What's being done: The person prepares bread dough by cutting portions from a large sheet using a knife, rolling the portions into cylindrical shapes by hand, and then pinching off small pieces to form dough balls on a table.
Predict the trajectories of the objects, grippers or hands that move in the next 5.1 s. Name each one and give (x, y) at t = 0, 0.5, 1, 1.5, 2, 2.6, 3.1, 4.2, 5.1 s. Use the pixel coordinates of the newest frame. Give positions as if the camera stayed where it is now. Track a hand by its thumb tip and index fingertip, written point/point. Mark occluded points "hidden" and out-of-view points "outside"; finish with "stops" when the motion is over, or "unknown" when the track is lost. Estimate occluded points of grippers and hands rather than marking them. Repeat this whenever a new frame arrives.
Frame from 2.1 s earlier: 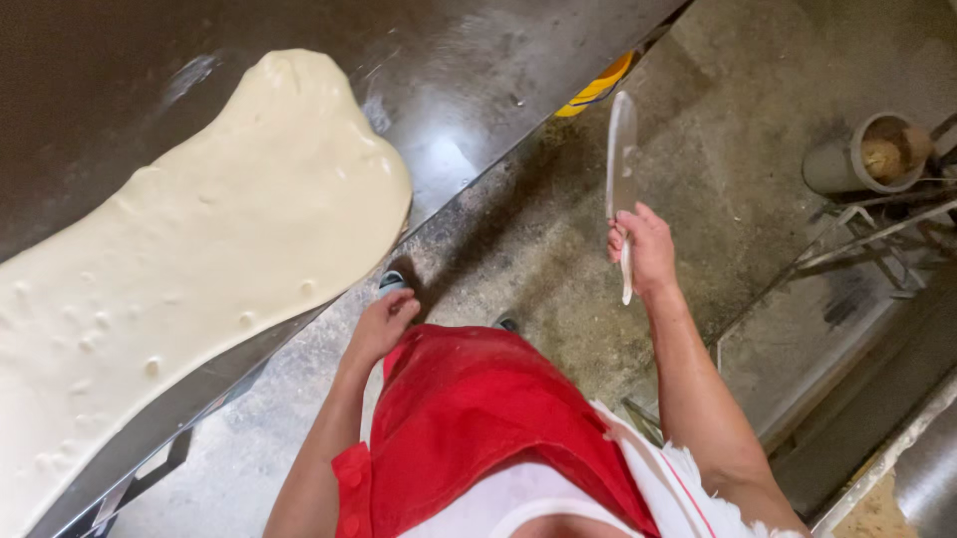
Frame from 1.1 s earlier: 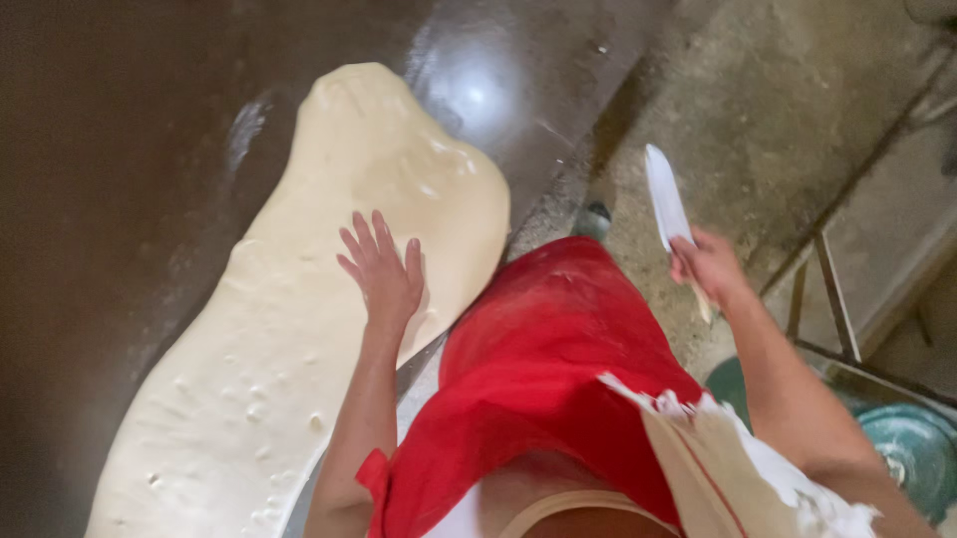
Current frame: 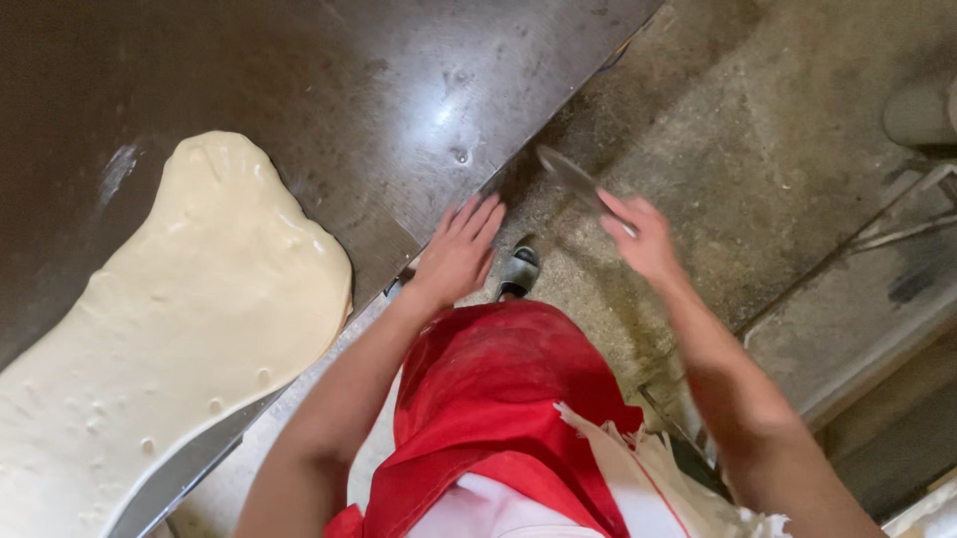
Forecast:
kitchen knife with white handle: (586, 190) (547, 156) (663, 310) (560, 101) (627, 211) (628, 251) (373, 173) (270, 372) (167, 231)
thick strip of dough: hidden hidden hidden hidden hidden hidden hidden (245, 261) (368, 110)
left hand: (492, 252)/(498, 206) (532, 215)/(546, 167) (554, 185)/(559, 123) (500, 295)/(502, 279) (493, 219)/(496, 187) (521, 248)/(534, 212) (219, 302)/(178, 275) (217, 252)/(177, 205) (301, 135)/(286, 97)
right hand: (604, 225)/(602, 194) (561, 191)/(563, 162) (658, 320)/(654, 324) (565, 102)/(572, 134) (632, 225)/(648, 244) (627, 257)/(624, 274) (349, 197)/(335, 144) (313, 410)/(284, 375) (432, 102)/(429, 66)

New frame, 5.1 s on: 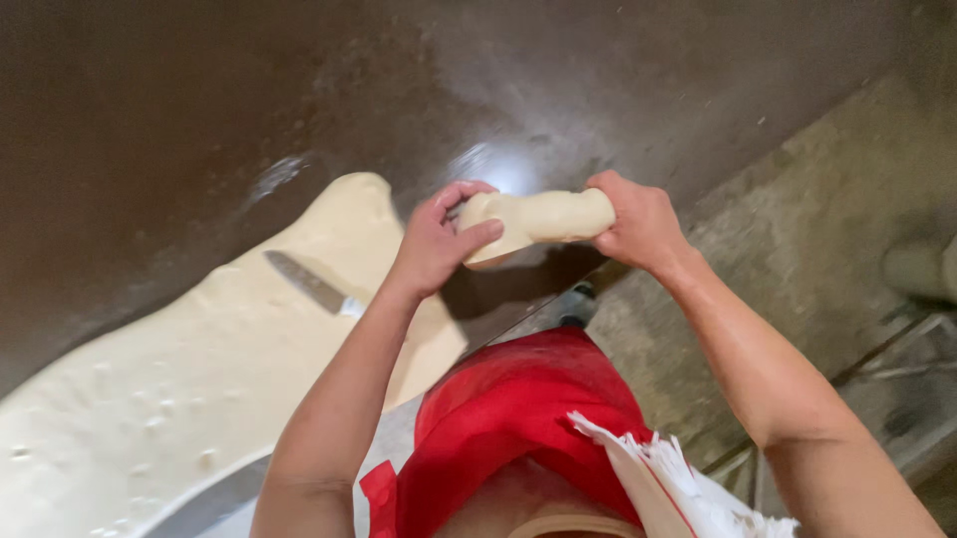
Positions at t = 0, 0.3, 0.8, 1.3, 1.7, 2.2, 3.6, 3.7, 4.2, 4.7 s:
thick strip of dough: (535, 217) (549, 186) (547, 187) (549, 144) (574, 183) (569, 206) (564, 225) (551, 224) (532, 231) (541, 237)
small dough ball: hidden hidden hidden hidden hidden hidden (666, 178) (652, 172) outside outside
left hand: (497, 230)/(490, 195) (548, 221)/(540, 176) (541, 218)/(535, 181) (548, 95)/(542, 54) (537, 201)/(539, 164) (548, 222)/(529, 179) (634, 200)/(639, 191) (654, 207)/(653, 200) (617, 193)/(562, 147) (600, 197)/(598, 178)
right hand: (587, 221)/(591, 192) (565, 200)/(564, 156) (565, 211)/(564, 171) (557, 89)/(560, 47) (621, 168)/(620, 133) (624, 204)/(616, 167) (637, 162)/(647, 174) (633, 177)/(647, 180) (591, 140)/(588, 143) (596, 155)/(611, 164)

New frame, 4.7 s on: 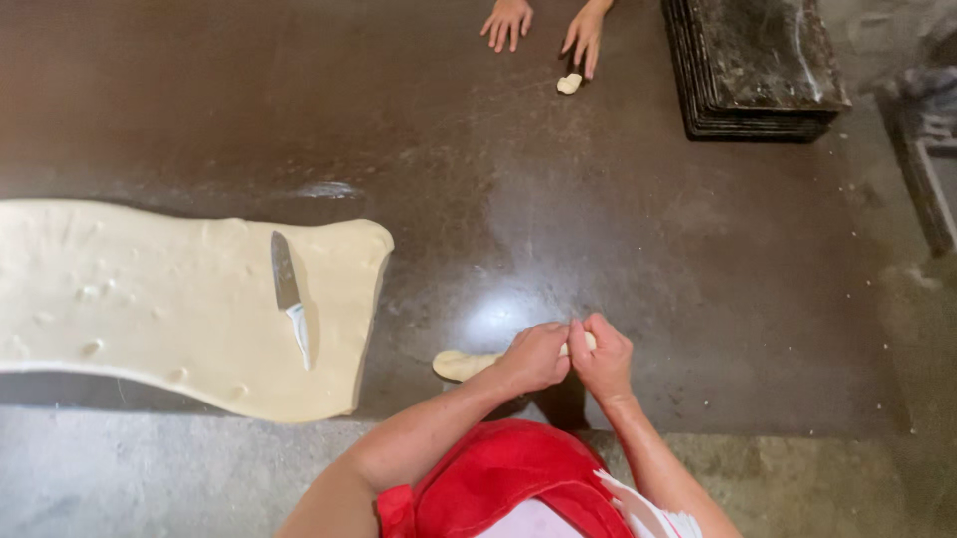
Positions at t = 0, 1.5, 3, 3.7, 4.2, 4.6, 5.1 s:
thick strip of dough: (505, 360) (509, 354) (574, 366) (557, 359) (537, 350) (568, 359) (565, 350)
small dough ball: (588, 341) (551, 58) hidden hidden hidden hidden hidden
small dough ball: hidden (589, 341) (663, 123) stops
small dough ball: hidden hidden (665, 414) (678, 251) (689, 121) stops
small dough ball: hidden hidden hidden hidden hidden (738, 371) (669, 374)
left hand: (565, 354)/(570, 340) (566, 362)/(564, 358) (584, 390)/(588, 375) (561, 383)/(575, 360) (565, 373)/(577, 343) (589, 374)/(600, 364) (576, 372)/(587, 354)
right hand: (575, 320)/(584, 334) (578, 323)/(584, 339) (579, 400)/(587, 414) (588, 432)/(598, 439) (583, 344)/(587, 344) (618, 347)/(619, 362) (586, 369)/(606, 367)

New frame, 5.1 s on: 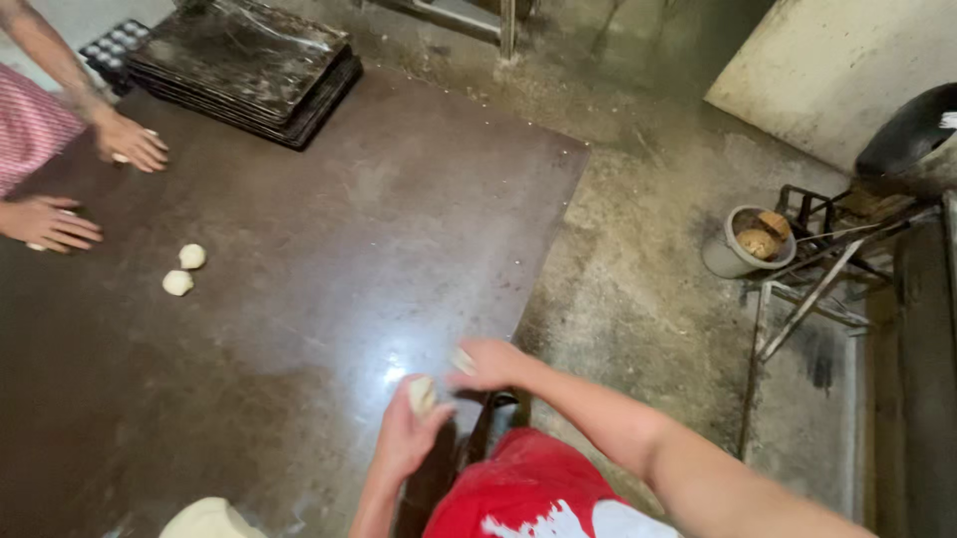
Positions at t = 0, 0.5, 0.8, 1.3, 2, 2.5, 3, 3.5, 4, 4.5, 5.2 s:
thick strip of dough: (420, 400) (396, 412) (418, 411) (433, 406) (418, 417) (429, 386) (411, 420) (399, 399) (419, 423) (419, 394) (438, 388)
small dough ball: (462, 360) (258, 271) stops
small dough ball: hidden hidden (427, 383) (481, 388) (223, 229) stops
small dough ball: hidden hidden hidden hidden (427, 388) (464, 348) (225, 251) stops
small dough ball: hidden hidden hidden hidden hidden hidden hidden (404, 379) (428, 347) (277, 269) (277, 269)
left hand: (444, 400)/(434, 378) (416, 401)/(387, 380) (429, 398)/(424, 382) (453, 405)/(446, 392) (426, 402)/(420, 380) (447, 381)/(443, 376) (428, 410)/(406, 385) (411, 388)/(405, 375) (440, 420)/(418, 386) (431, 401)/(403, 359) (469, 391)/(448, 372)
right hand: (451, 376)/(459, 351) (395, 380)/(404, 384) (410, 373)/(423, 376) (465, 395)/(475, 379) (408, 388)/(417, 383) (456, 350)/(463, 350) (390, 390)/(395, 389) (389, 369)/(400, 368) (423, 372)/(428, 351) (413, 371)/(415, 369) (445, 374)/(434, 356)

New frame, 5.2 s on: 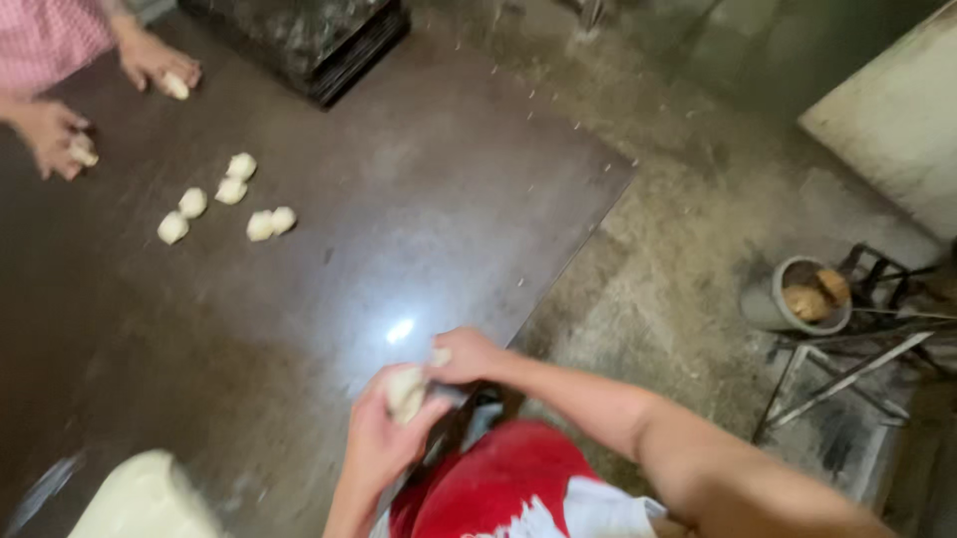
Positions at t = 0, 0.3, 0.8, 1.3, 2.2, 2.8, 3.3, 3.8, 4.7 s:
thick strip of dough: (405, 393) (385, 424) (387, 422) (318, 456) (279, 377) (375, 381) (336, 422) (349, 508) (350, 415)
small dough ball: (440, 357) (169, 286) stops
small dough ball: hidden hidden (408, 390) hidden hidden (101, 268) stops
small dough ball: hidden hidden hidden hidden hidden hidden (394, 376) (336, 324) (237, 236)
left hand: (436, 406)/(420, 378) (400, 411)/(339, 368) (397, 415)/(395, 388) (343, 458)/(334, 442) (282, 333)/(253, 310) (380, 395)/(341, 352) (355, 416)/(347, 389) (344, 499)/(348, 482) (361, 416)/(353, 384)
right hand: (423, 373)/(418, 350) (373, 387)/(370, 380) (378, 400)/(390, 395) (402, 408)/(388, 379) (465, 390)/(451, 367) (373, 350)/(377, 359) (312, 400)/(332, 392) (416, 393)/(425, 389) (335, 397)/(344, 392)

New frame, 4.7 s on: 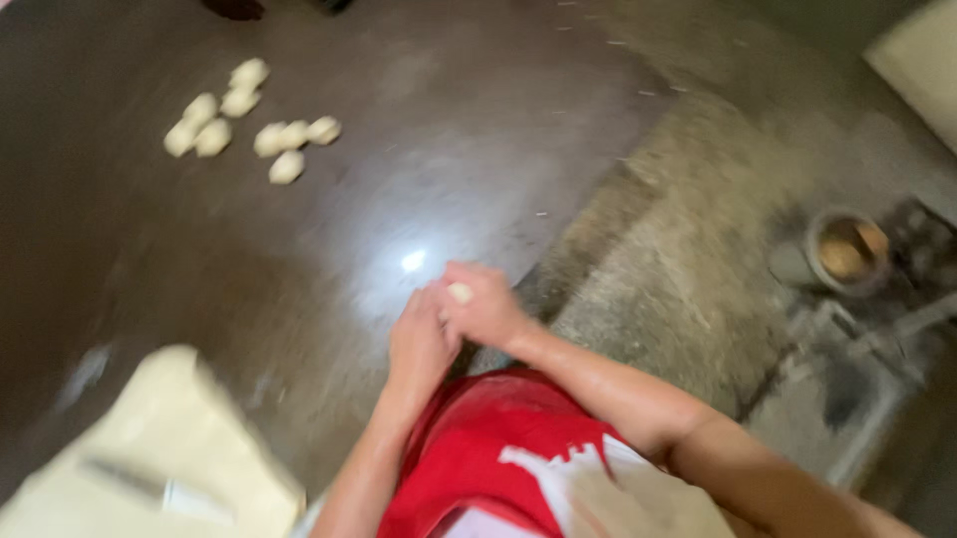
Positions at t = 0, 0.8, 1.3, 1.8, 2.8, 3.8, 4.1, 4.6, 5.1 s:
kitchen knife with white handle: (157, 490) (157, 490) (157, 490) (157, 490) outside outside outside (145, 496) (145, 496)
thick strip of dough: (444, 311) (417, 307) (460, 342) (374, 486) (4, 492) hidden hidden hidden hidden
long flat strip of dough: hidden hidden hidden hidden hidden (201, 471) (218, 501) (245, 515) (337, 344)
small dough ball: hidden hidden (488, 324) (348, 390) hidden hidden hidden hidden hidden
left hand: (451, 315)/(446, 283) (429, 321)/(380, 260) (456, 347)/(455, 337) (388, 501)/(394, 471) (22, 491)/(9, 485) (77, 474)/(72, 460) (177, 429)/(171, 397) (199, 492)/(205, 467) (256, 360)/(249, 333)
right hand: (436, 289)/(443, 287) (407, 293)/(413, 288) (466, 310)/(476, 322) (353, 404)/(361, 400) outside outside outside (270, 520)/(285, 503) (416, 300)/(419, 257)

